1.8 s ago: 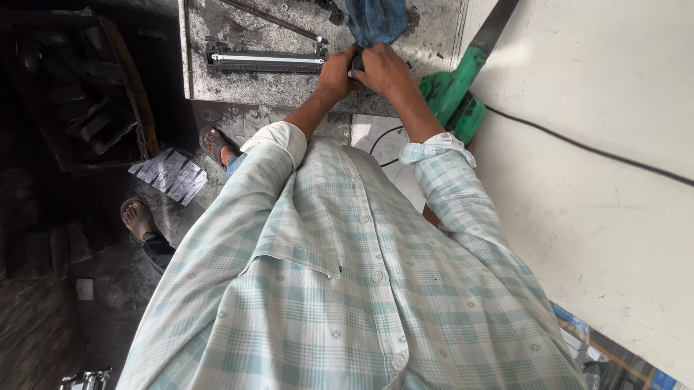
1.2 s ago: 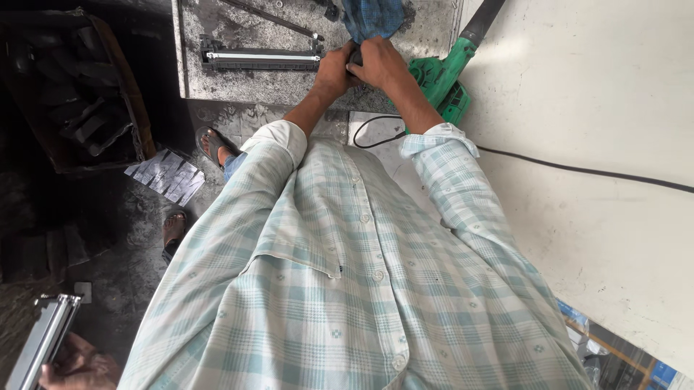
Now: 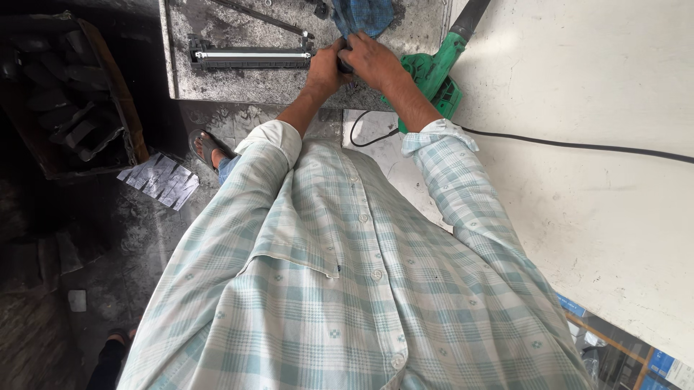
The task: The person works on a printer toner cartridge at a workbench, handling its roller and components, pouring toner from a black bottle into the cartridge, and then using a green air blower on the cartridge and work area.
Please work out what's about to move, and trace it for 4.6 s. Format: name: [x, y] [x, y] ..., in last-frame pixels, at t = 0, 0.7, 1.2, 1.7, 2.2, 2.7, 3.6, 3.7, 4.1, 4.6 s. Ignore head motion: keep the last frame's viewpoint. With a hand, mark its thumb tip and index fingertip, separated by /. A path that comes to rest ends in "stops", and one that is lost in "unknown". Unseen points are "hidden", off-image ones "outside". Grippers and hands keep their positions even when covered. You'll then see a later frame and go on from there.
black toner bottle: [344, 63] [342, 78] [344, 72] [344, 72] [350, 80] [351, 80] [354, 84] [357, 81] [359, 75] [353, 97]
black toner cartridge section with silver blade: [250, 56] [250, 56] [250, 56] [250, 56] [250, 56] [250, 56] [250, 56] [285, 69] [298, 70] [331, 71]
left hand: [359, 74]/[352, 36] [352, 90]/[345, 59] [351, 88]/[345, 56] [349, 93]/[347, 64] [350, 98]/[351, 68] [354, 97]/[354, 70] [321, 96]/[323, 63] [277, 83]/[259, 40] [268, 80]/[244, 19] [279, 72]/[282, 29]
right hand: [347, 71]/[342, 49] [337, 86]/[342, 62] [341, 92]/[342, 62] [338, 83]/[356, 72] [342, 92]/[358, 74] [346, 91]/[355, 71] [333, 91]/[355, 55] [333, 87]/[358, 55] [337, 83]/[358, 51] [346, 111]/[360, 78]

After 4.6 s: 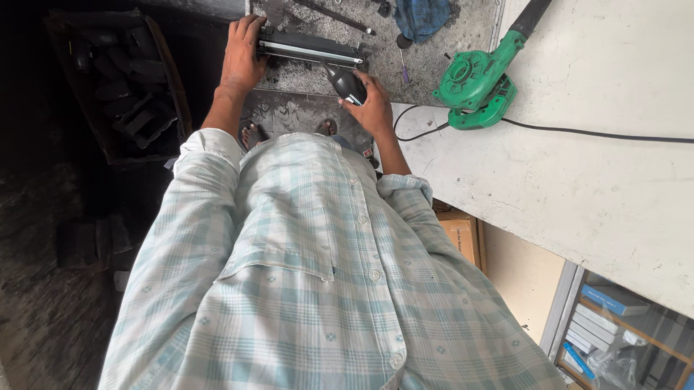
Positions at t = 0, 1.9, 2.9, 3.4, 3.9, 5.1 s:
black toner bottle: [347, 86] [380, 71] [398, 76] [405, 75] [405, 75] [385, 70]
black toner cartridge section with silver blade: [307, 51] hidden hidden [357, 70] [375, 71] [409, 95]
right hand: [339, 100]/[354, 66] [374, 71]/[396, 52] [396, 68]/[419, 52] [400, 67]/[426, 50] [398, 66]/[424, 48] [374, 76]/[392, 42]

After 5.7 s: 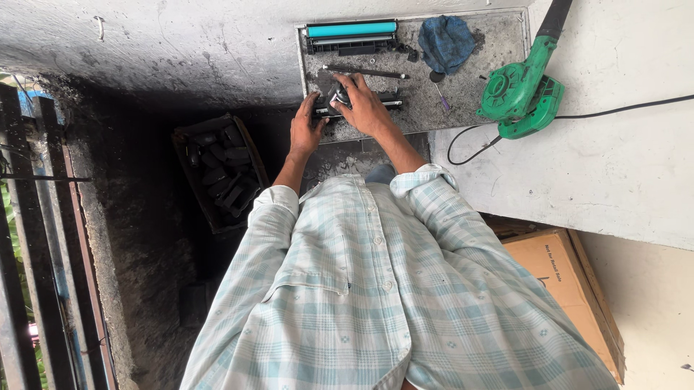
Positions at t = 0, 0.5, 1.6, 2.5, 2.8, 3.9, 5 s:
black toner bottle: [339, 99] [367, 93] [400, 92] [412, 92] [407, 93] [357, 95] [383, 93]
black toner cartridge section with silver blade: [349, 109] [352, 105] [359, 99] [360, 100] [358, 101] [351, 106] [352, 102]
right hand: [335, 105]/[336, 74] [359, 99]/[367, 67] [392, 93]/[407, 63] [406, 92]/[423, 65] [399, 93]/[414, 64] [338, 97]/[351, 62] [368, 87]/[388, 62]

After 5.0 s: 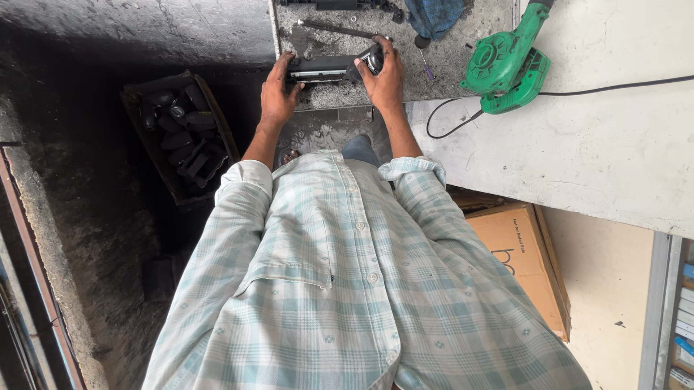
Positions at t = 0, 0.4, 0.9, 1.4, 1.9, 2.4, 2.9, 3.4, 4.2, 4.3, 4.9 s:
black toner bottle: [368, 62] [391, 67] [402, 77] [403, 80] [397, 74] [392, 83] [395, 82] [384, 82] [360, 63] stops
left hand: [307, 84]/[294, 48] [304, 86]/[293, 50] [303, 90]/[293, 54] [306, 92]/[299, 51] [306, 88]/[296, 43] [303, 89]/[294, 48] [298, 82]/[300, 44] [296, 94]/[297, 57] stops
right hand: [350, 54]/[374, 25] [374, 55]/[404, 34] [397, 58]/[422, 48] [402, 61]/[425, 52] [403, 54]/[419, 51] [411, 65]/[400, 68] [416, 67]/[403, 68] [397, 65]/[401, 61] [340, 61]/[361, 27] [341, 60]/[362, 26] [347, 58]/[364, 28]

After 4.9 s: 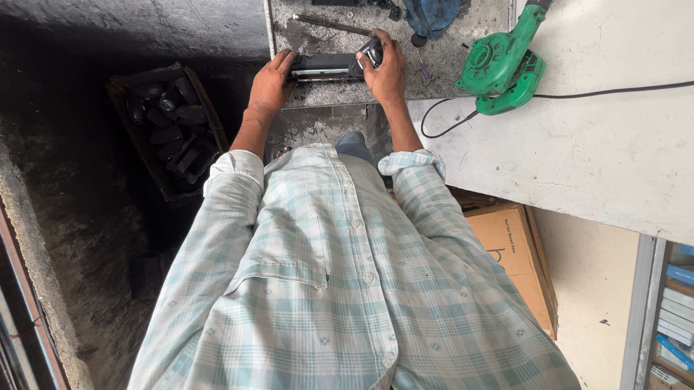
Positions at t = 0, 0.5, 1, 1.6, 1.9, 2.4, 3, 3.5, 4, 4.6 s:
black toner bottle: [368, 55] [385, 54] [396, 57] [365, 53] [338, 53] [338, 54] [351, 55] [367, 53] [396, 58] [407, 66]
right hand: [352, 49]/[371, 19] [371, 47]/[390, 23] [381, 48]/[401, 27] [347, 47]/[368, 18] [320, 46]/[339, 14] [320, 45]/[336, 13] [334, 47]/[352, 17] [353, 44]/[369, 20] [384, 44]/[404, 27] [400, 44]/[425, 32]

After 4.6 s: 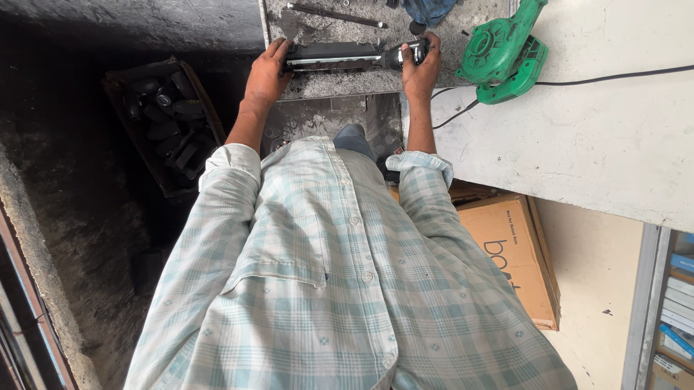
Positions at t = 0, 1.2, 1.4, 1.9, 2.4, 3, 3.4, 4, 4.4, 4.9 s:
black toner bottle: [406, 54] [325, 52] [326, 51] [363, 63] [375, 74] [384, 71] [389, 72] [393, 71] stops
left hand: [293, 76]/[293, 34] [291, 75]/[292, 32] [291, 75]/[292, 33] [293, 76]/[294, 34] [292, 84]/[297, 48] [289, 69]/[289, 21] [289, 78]/[291, 42] [286, 81]/[292, 45] [286, 79]/[289, 37] [283, 75]/[282, 27]
right hand: [397, 31]/[423, 18] [305, 41]/[323, 8] [307, 40]/[322, 9] [368, 40]/[376, 35] [398, 52]/[370, 52] [408, 51]/[380, 49] [412, 53]/[383, 48] [416, 56]/[386, 49] [419, 56]/[394, 45] [417, 56]/[393, 45]

